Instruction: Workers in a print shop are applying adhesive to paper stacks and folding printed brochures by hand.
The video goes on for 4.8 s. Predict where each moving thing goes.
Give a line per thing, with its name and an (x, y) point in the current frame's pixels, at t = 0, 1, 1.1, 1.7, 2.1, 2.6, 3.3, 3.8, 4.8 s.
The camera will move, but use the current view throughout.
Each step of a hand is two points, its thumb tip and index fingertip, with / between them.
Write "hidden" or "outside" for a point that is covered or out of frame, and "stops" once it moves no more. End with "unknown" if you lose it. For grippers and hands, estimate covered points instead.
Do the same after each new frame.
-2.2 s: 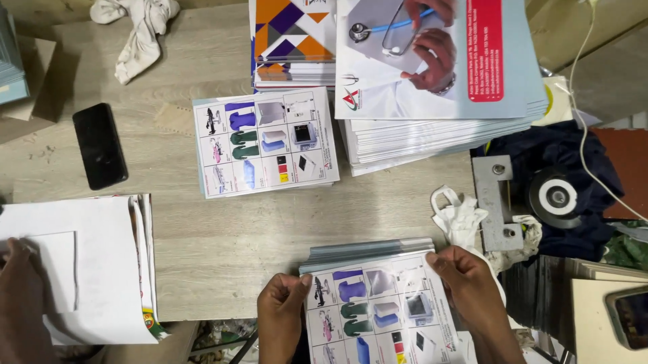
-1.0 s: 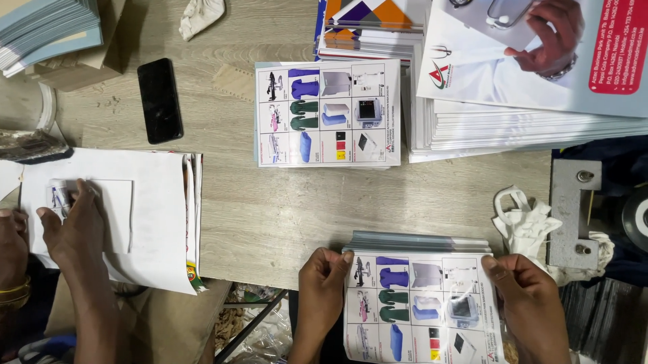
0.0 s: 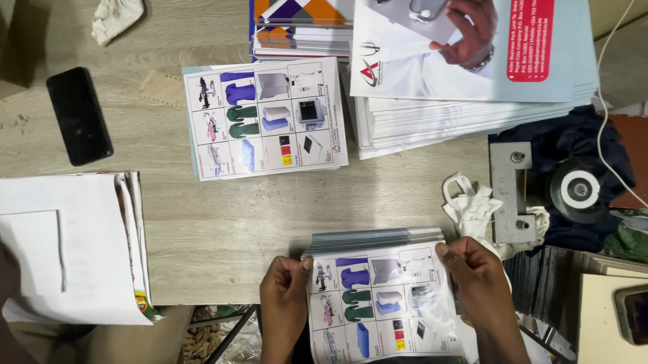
left hand: (307, 260)/(304, 279) (307, 259)/(297, 279) (308, 258)/(298, 277) (310, 264)/(313, 255) (354, 270)/(343, 237) (435, 258)/(418, 226) (451, 255)/(429, 220) (372, 313)/(331, 266) (454, 362)/(417, 292)
right hand: (441, 246)/(450, 270) (444, 247)/(448, 267) (443, 246)/(447, 265) (442, 247)/(451, 271) (438, 246)/(452, 271) (430, 303)/(453, 306) (432, 319)/(443, 319) (439, 321)/(447, 322) (427, 263)/(430, 231)

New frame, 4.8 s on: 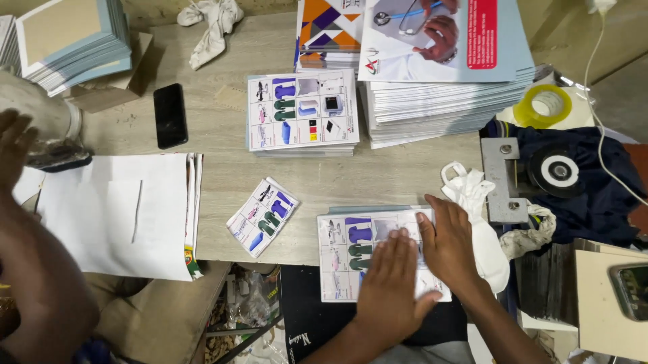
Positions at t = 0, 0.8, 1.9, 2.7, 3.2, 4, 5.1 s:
white wiping cloth: (480, 222) (450, 238) (460, 228) (456, 284) (418, 268) (380, 274) (429, 266)
left hand: (441, 292)/(413, 242) (420, 298)/(404, 273) (369, 255)/(345, 212) (360, 232)/(325, 200) (359, 237)/(325, 200) (329, 233)/(330, 202) (395, 300)/(346, 251)
right hand: (422, 218)/(426, 197) (369, 241)/(389, 250) (395, 187)/(405, 207) (402, 293)/(392, 278) (429, 250)/(430, 237) (366, 310)/(371, 292) (382, 200)/(393, 196)

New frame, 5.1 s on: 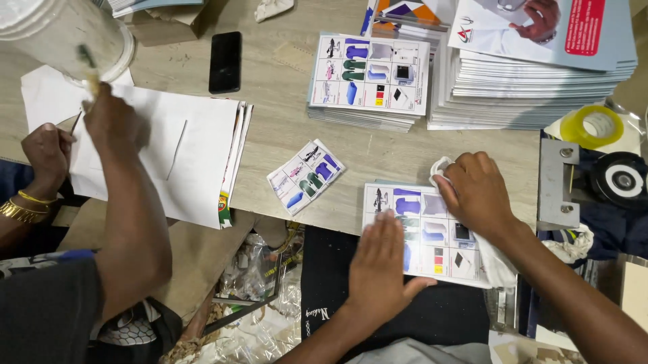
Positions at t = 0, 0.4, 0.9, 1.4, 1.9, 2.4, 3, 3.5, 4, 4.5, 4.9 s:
printed product sheet / AMSL cover: (425, 233) (424, 235) (412, 237) (426, 233) (425, 233) (389, 154) (365, 67) stops
printed product sheet: (306, 177) (306, 177) (306, 177) (306, 177) (306, 177) (306, 177) (312, 174) (328, 200) (412, 265) (459, 290) (438, 255)
white wiping cloth: (484, 248) (474, 255) (446, 272) (506, 219) (503, 195) stops
left hand: (436, 280)/(398, 220) (423, 277)/(374, 219) (375, 229)/(366, 198) (380, 229)/(364, 201) (386, 225)/(364, 197) (322, 166)/(308, 133) (303, 147)/(312, 130) (324, 170)/(329, 172) (388, 238)/(386, 242) (365, 268)/(362, 262) (363, 212)/(363, 218)
right hand: (437, 179)/(448, 177) (423, 177)/(423, 152) (385, 210)/(401, 168) (527, 172)/(555, 160) (482, 231)/(490, 214) (481, 172)/(475, 161) (449, 175)/(444, 167) (427, 200)/(425, 183) (444, 269)/(438, 260) (564, 317)/(561, 317) (507, 224)/(505, 233)

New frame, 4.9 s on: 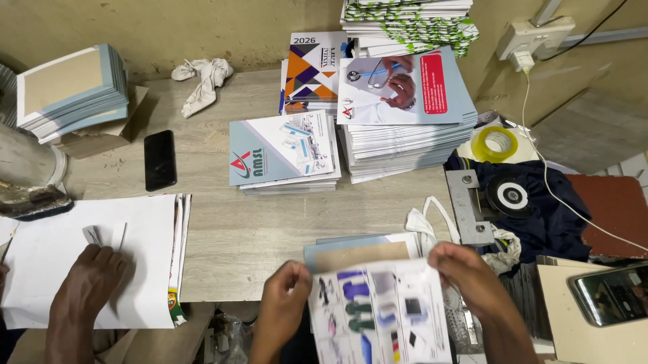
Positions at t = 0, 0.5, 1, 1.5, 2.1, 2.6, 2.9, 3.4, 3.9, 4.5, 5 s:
printed product sheet: (379, 313) (375, 282) (370, 276) (365, 277) (367, 271) (367, 273) (366, 272) (366, 271) (371, 274) (372, 276) (363, 281)
white wiping cloth: (427, 224) (427, 224) (427, 224) (427, 224) (427, 224) (427, 224) (427, 224) (427, 224) (427, 224) (427, 224) (417, 273)
left hand: (308, 285)/(308, 292) (314, 258)/(317, 261) (323, 260)/(317, 251) (317, 257)/(319, 256) (314, 258)/(318, 258) (324, 261)/(324, 253) (320, 257)/(324, 253) (319, 255)/(324, 252) (388, 272)/(367, 239) (335, 291)/(304, 265) (422, 334)/(382, 282)
right hand: (434, 266)/(434, 275) (415, 246)/(419, 256) (414, 248)/(411, 249) (416, 251)/(414, 250) (413, 246)/(413, 252) (407, 244)/(405, 247) (408, 245)/(407, 246) (412, 245)/(409, 244) (408, 305)/(427, 262) (438, 288)/(451, 262) (407, 275)/(413, 294)

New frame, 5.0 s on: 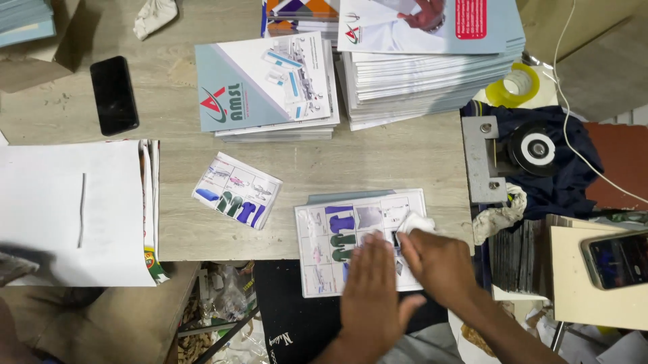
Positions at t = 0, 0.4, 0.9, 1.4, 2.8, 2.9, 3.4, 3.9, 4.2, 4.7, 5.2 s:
printed product sheet: (360, 241) (367, 241) (369, 242) (375, 229) (369, 240) (369, 237) (368, 240) (374, 237) (366, 240) (368, 239) (363, 247)
white wiping cloth: (417, 226) (390, 206) (450, 182) (356, 222) (428, 186) (431, 181) (309, 265) (298, 273) (345, 239) (385, 192) (350, 215)
left hand: (417, 288)/(379, 239) (402, 288)/(420, 270) (412, 292)/(426, 266) (406, 295)/(416, 263) (310, 219)/(304, 199) (311, 216)/(305, 199) (304, 207)/(314, 203) (299, 205)/(311, 202) (301, 212)/(306, 201) (453, 309)/(453, 267) (321, 215)/(300, 188)
right hand: (407, 230)/(411, 248) (317, 219)/(327, 235) (402, 192)/(419, 211) (305, 271)/(300, 279) (436, 194)/(453, 181) (437, 189)/(452, 191) (292, 286)/(302, 302) (312, 268)/(323, 278) (354, 240)/(367, 236) (396, 173)/(408, 181) (360, 211)/(369, 222)

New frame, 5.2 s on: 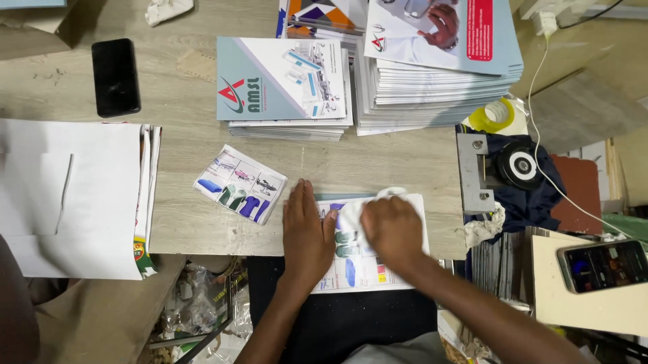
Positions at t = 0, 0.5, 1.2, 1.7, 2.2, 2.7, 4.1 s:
printed product sheet: (362, 248) (368, 245) (368, 244) (361, 243) (326, 189) (279, 82) (279, 82)
printed product sheet: (240, 184) (240, 184) (240, 184) (240, 184) (240, 184) (242, 179) (318, 281)
white wiping cloth: (362, 210) (394, 199) (417, 196) (425, 185) stops
left hand: (334, 209)/(311, 183) (310, 194)/(321, 198) (308, 197)/(318, 199) (319, 237)/(301, 209) (284, 193)/(233, 159) (219, 152)/(209, 142) (285, 215)/(280, 212)
right hand: (366, 210)/(373, 222) (399, 189)/(402, 178) (424, 189)/(423, 173) (416, 232)/(422, 214) (397, 187)/(400, 165) (398, 194)/(389, 188) (363, 259)/(355, 259)

